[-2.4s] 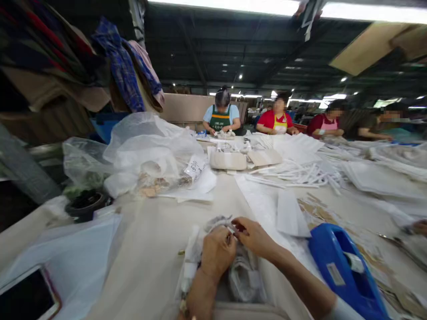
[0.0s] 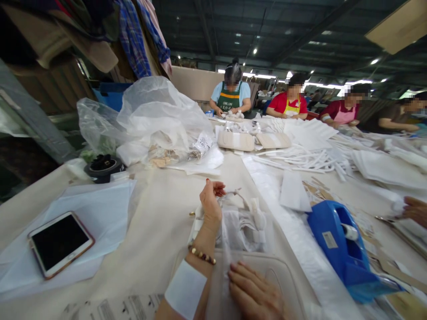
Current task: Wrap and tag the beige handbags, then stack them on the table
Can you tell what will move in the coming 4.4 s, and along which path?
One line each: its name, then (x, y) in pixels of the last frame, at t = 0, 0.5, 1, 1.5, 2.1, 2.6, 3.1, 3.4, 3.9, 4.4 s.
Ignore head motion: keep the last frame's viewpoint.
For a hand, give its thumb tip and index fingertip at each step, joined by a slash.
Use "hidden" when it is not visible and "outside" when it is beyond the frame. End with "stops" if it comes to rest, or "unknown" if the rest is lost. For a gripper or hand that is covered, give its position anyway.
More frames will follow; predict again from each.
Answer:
translucent white wrapping strip: (230, 249) (236, 292) (232, 304) (232, 306) (237, 307) (234, 300) (230, 309) (230, 309) (235, 311) (235, 299)
left hand: (208, 179)/(222, 185) (246, 204)/(247, 212) (226, 300)/(244, 282) (226, 303)/(241, 282) (239, 303)/(242, 279) (239, 303)/(242, 280) (238, 302)/(242, 277) (237, 300)/(241, 276) (238, 319)/(242, 288) outside/(239, 303)
right hand: (242, 296)/(226, 289) outside/(228, 308) outside outside (250, 254)/(251, 250) (252, 241)/(256, 252) (220, 222)/(219, 221) (213, 217)/(212, 221) outside/(235, 294) outside

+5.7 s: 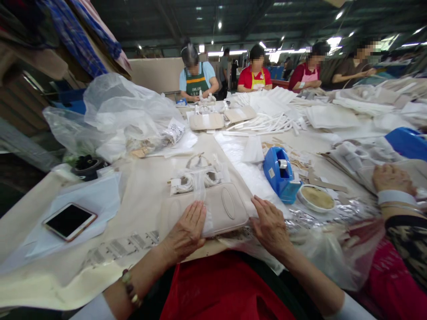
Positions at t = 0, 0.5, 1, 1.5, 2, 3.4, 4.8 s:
beige handbag: (204, 206) (206, 198) (209, 191) (207, 201) stops
translucent white wrapping strip: (206, 213) (205, 209) (204, 235) (213, 250) (211, 240) (205, 209) (207, 234)
left hand: (199, 234)/(205, 210) (199, 224)/(204, 201) (202, 214)/(205, 193) (209, 229)/(209, 205) (209, 227)/(208, 203) (197, 224)/(209, 215) (208, 227)/(207, 194)
right hand: (253, 217)/(249, 202) (247, 214)/(249, 222) (201, 257)/(208, 255) (219, 263)/(215, 261) (214, 260)/(204, 259) (210, 215)/(202, 219) (209, 255)/(206, 265)

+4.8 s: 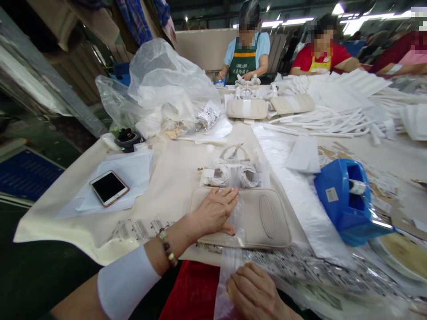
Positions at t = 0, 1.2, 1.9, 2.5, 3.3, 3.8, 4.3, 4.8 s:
translucent white wrapping strip: (232, 249) (234, 212) (237, 213) (237, 210) (237, 212) (238, 213) (235, 215) (237, 218)
piece of clear tape: hidden hidden hidden hidden hidden (382, 231) (290, 210) (229, 196)
left hand: (232, 238)/(237, 198) (227, 227)/(232, 215) (233, 224)/(236, 219) (233, 225)/(238, 210) (231, 224)/(238, 212) (230, 223)/(238, 211) (235, 226)/(238, 211) (236, 228)/(238, 211)
right hand: (233, 284)/(226, 289) (231, 199)/(238, 211) (234, 201)/(237, 206) (248, 191)/(249, 191) (398, 212)/(390, 221) (379, 248)/(368, 254) (276, 233)/(282, 250) (234, 190)/(235, 193)

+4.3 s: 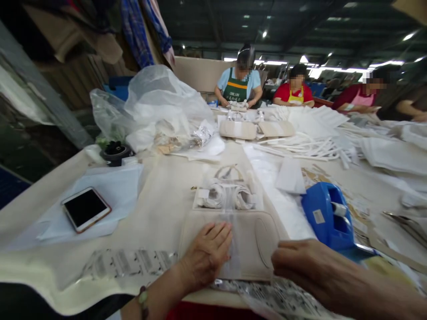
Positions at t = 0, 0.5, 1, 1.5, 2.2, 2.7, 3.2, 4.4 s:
piece of clear tape: (286, 234) (225, 219) (230, 202) hidden hidden hidden hidden hidden
piece of clear tape: hidden hidden hidden hidden hidden (367, 254) hidden (227, 203)
right hand: (278, 264)/(286, 283) (231, 212)/(231, 215) (233, 194)/(234, 194) (254, 270)/(235, 261) (377, 234)/(371, 240) (368, 273)/(359, 278) (325, 291)/(331, 305) (231, 205)/(231, 197)

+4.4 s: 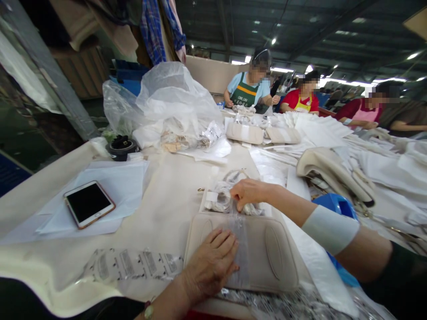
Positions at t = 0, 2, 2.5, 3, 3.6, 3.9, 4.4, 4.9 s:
translucent white wrapping strip: (240, 244) hidden (231, 226) stops
brown hang tag with string: hidden hidden hidden (421, 242) (307, 238) (307, 255) (297, 249) (295, 239)
right hand: (238, 210)/(238, 202) (357, 226)/(361, 224) (426, 205)/(422, 203) outside (374, 196)/(351, 197) (370, 194)/(350, 196) (377, 197)/(356, 198) (387, 204)/(368, 207)

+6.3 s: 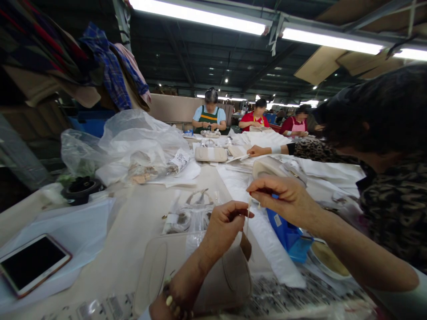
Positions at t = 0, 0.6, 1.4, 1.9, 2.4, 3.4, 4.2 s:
brown hang tag with string: (246, 246) (250, 246) (264, 245) (237, 203) hidden hidden hidden
left hand: (245, 218)/(252, 209) (256, 213)/(258, 209) (234, 207)/(238, 212) (211, 201)/(208, 202) (203, 199)/(209, 199) (206, 198)/(208, 201) (208, 195)/(206, 183)
right hand: (254, 193)/(249, 197) (260, 193)/(253, 198) (242, 210)/(243, 221) (217, 186)/(220, 191) (210, 201)/(207, 203) (221, 188)/(214, 192) (203, 181)/(205, 186)

